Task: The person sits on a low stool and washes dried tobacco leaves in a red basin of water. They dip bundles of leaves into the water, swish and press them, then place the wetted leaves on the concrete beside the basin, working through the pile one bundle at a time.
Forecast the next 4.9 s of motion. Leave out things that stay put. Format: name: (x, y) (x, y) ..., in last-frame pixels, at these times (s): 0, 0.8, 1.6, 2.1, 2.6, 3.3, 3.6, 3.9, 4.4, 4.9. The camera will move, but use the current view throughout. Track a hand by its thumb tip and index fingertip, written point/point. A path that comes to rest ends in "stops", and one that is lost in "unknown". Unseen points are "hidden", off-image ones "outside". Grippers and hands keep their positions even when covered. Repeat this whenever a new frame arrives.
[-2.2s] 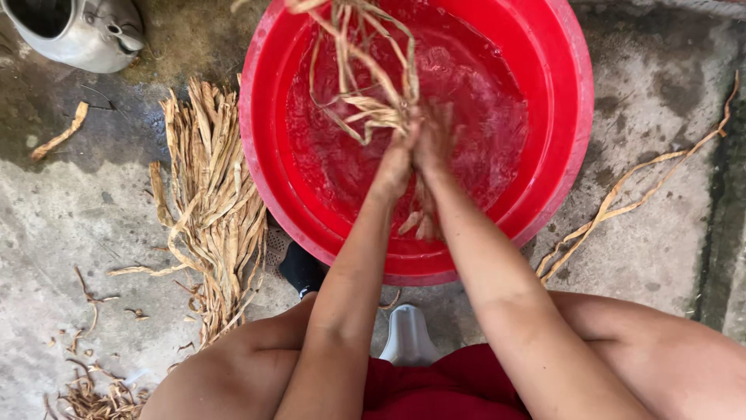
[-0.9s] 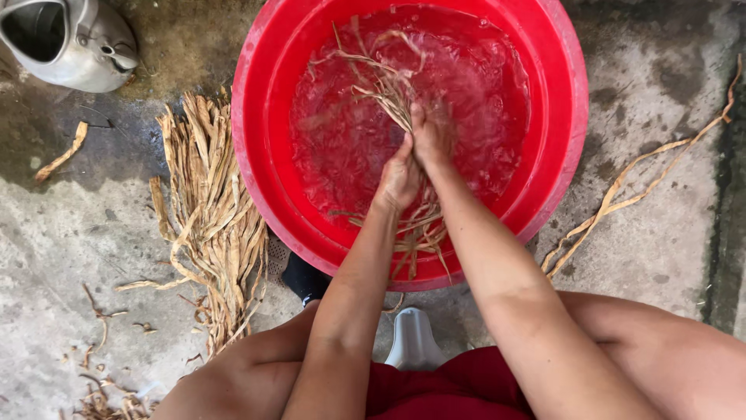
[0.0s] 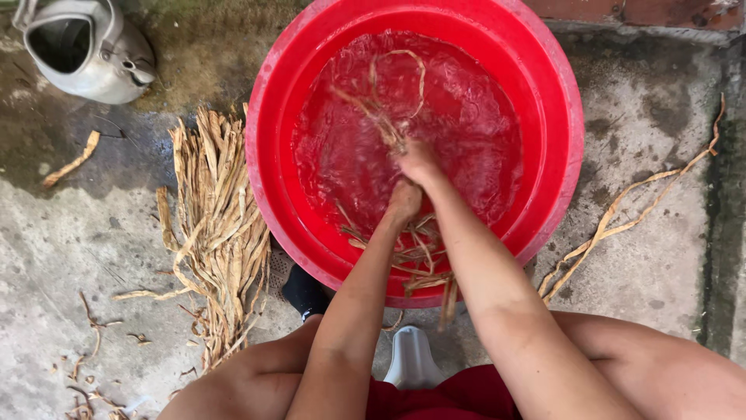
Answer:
bundle of dried tobacco leaves: (406, 169) (393, 173) (389, 127) (392, 132) (392, 130) (424, 144) (353, 131) (391, 138) (407, 142) (430, 145)
left hand: (430, 154)/(434, 171) (419, 175)/(415, 175) (390, 138)/(363, 139) (405, 133)/(417, 128) (398, 135)/(414, 126) (426, 163)/(422, 166) (331, 122)/(382, 105) (371, 120)/(405, 118) (421, 134)/(401, 124) (411, 148)/(414, 151)
right hand: (383, 140)/(396, 132) (362, 157)/(390, 131) (397, 140)/(406, 140) (398, 120)/(399, 132) (393, 120)/(393, 126) (452, 100)/(446, 122) (337, 130)/(347, 104) (375, 121)/(390, 93) (431, 106)/(433, 122) (408, 129)/(420, 137)

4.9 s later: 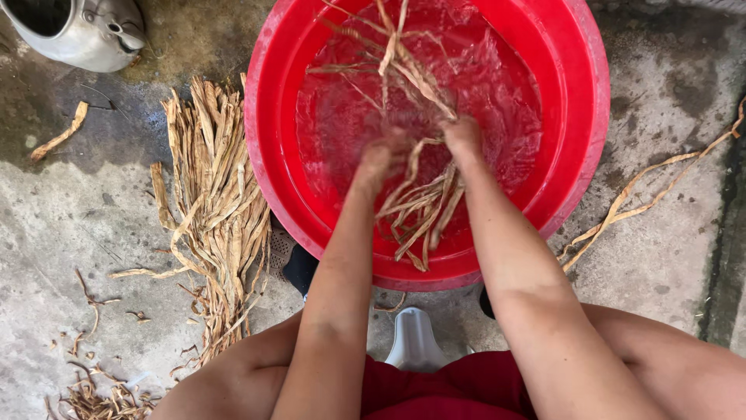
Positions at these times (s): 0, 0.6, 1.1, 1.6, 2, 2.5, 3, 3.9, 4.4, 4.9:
bundle of dried tobacco leaves: (437, 123) (379, 119) (410, 122) (452, 155) (367, 167) (402, 151) (411, 119) (415, 107) (409, 117) (415, 121)
left hand: (418, 126)/(420, 129) (378, 105)/(399, 97) (431, 131)/(396, 112) (459, 169)/(456, 153) (356, 111)/(377, 95) (415, 106)/(412, 123) (353, 25)/(315, 12) (423, 152)/(421, 147) (422, 162)/(419, 157) (419, 148)/(417, 151)
right hand: (415, 105)/(427, 114) (375, 100)/(367, 82) (446, 74)/(447, 95) (448, 98)/(452, 93) (337, 124)/(344, 89) (388, 99)/(392, 105) (501, 1)/outside (425, 158)/(429, 149) (442, 143)/(452, 120) (413, 162)/(432, 152)

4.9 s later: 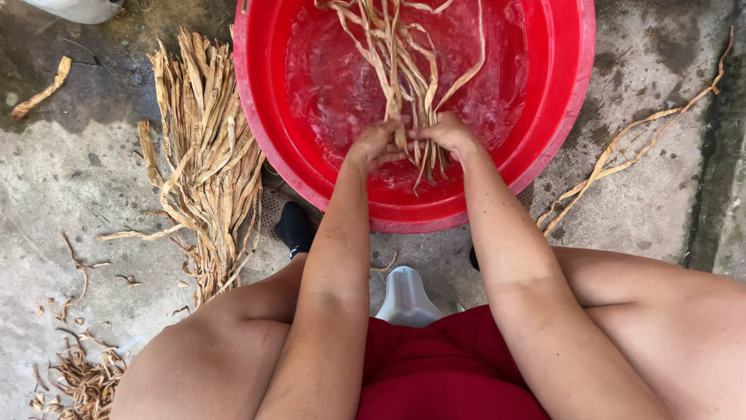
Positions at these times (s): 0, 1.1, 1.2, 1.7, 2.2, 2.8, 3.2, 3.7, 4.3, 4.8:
bundle of dried tobacco leaves: (406, 82) (412, 79) (413, 80) (410, 81) (413, 76) (407, 81) (407, 82) (408, 81) (411, 70) (417, 60)
left hand: (410, 108)/(408, 114) (420, 132)/(426, 130) (416, 122)/(422, 122) (419, 122)/(424, 132) (422, 130)/(424, 134) (432, 125)/(432, 127) (427, 127)/(428, 124) (428, 129)/(427, 133) (411, 88)/(413, 97) (402, 98)/(404, 106)
right hand: (404, 123)/(423, 116) (406, 112)/(408, 111) (405, 124)/(413, 121) (402, 115)/(410, 119) (420, 96)/(416, 98) (409, 97)/(413, 99) (412, 101)/(414, 100) (418, 90)/(425, 90) (405, 116)/(401, 110) (416, 96)/(412, 96)

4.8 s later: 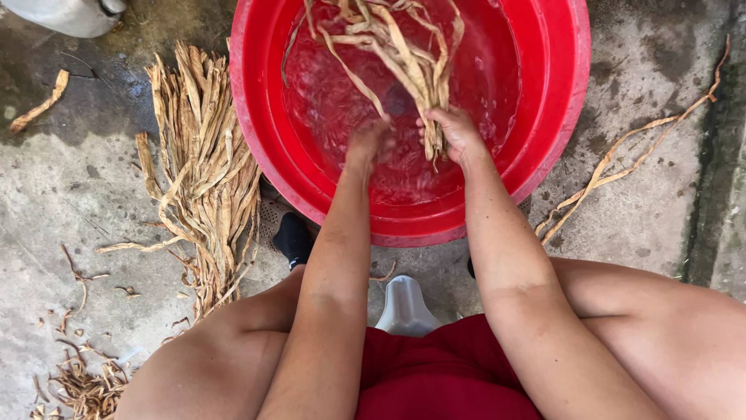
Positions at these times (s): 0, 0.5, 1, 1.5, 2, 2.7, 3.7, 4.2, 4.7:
bundle of dried tobacco leaves: (414, 70) (406, 68) (364, 103) (486, 90) (386, 67) (446, 63) (395, 60) (528, 125) (661, 109)
left hand: (400, 107)/(402, 114) (427, 126)/(409, 132) (389, 72)/(394, 70) (281, 25)/(307, 28) (307, 121)/(335, 125) (415, 8)/(429, 12) (439, 108)/(440, 118) outside/(328, 4) outside
right hand: (414, 106)/(410, 105) (415, 123)/(413, 129) (431, 166)/(444, 166) (646, 146)/(663, 150) (459, 118)/(455, 114) (506, 147)/(526, 138) (429, 187)/(431, 179) (623, 186)/(637, 175) (618, 205)/(616, 206)

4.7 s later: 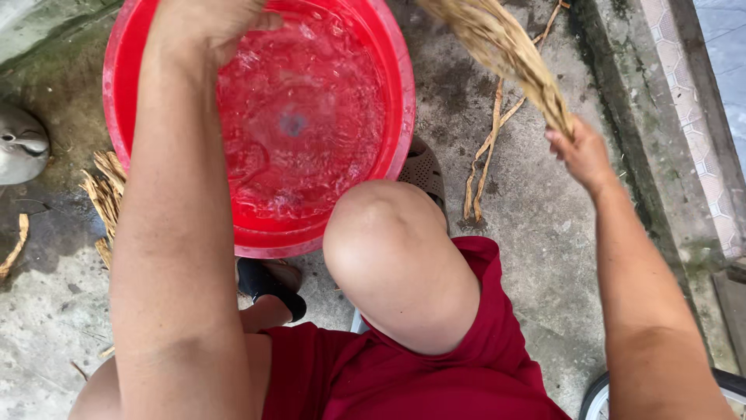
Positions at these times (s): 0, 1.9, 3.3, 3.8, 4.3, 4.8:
bundle of dried tobacco leaves: (490, 35) (445, 84) stops
bundle of dried tobacco leaves: hidden hidden (183, 290) (11, 315) (168, 128) (263, 114)
left hand: outside (26, 264)/(7, 258) (212, 280)/(207, 292) (36, 298)/(53, 304) (123, 149)/(114, 138) (178, 86)/(142, 69)
right hand: (543, 130)/(545, 132) (463, 37)/outside (439, 41)/(446, 24) (416, 51)/(426, 31) (330, 87)/outside (304, 59)/(323, 19)

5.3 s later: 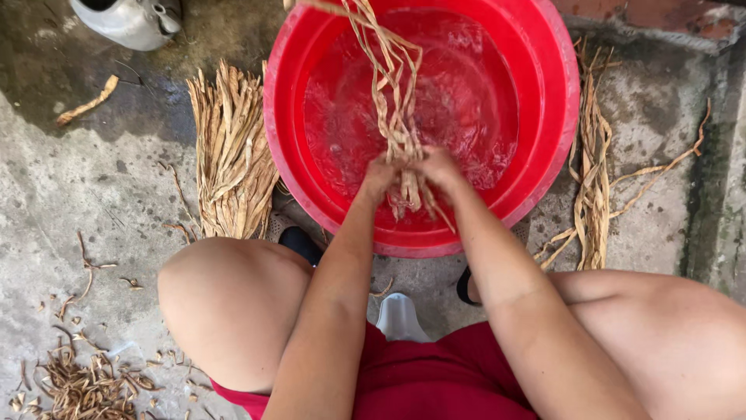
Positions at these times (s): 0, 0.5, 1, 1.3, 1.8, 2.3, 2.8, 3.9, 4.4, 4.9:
bundle of dried tobacco leaves: (396, 111) (399, 112) (400, 115) (396, 120) (398, 122) (408, 120) (424, 122) (416, 152) (324, 72) (406, 145)
left hand: (414, 146)/(414, 142) (399, 154)/(394, 165) (418, 137)/(421, 139) (421, 153)/(416, 148) (409, 162)/(402, 161) (420, 164)/(419, 161) (427, 190)/(421, 204) (350, 201)/(343, 209) (303, 127)/(302, 126) (364, 211)/(354, 217)
right hand: (395, 152)/(409, 137) (412, 141)/(412, 148) (405, 109)/(397, 119) (400, 143)/(406, 150) (414, 147)/(414, 151) (403, 151)/(399, 147) (435, 120)/(423, 118) (452, 100)/(437, 93) (436, 81)/(391, 104) (417, 105)/(406, 105)

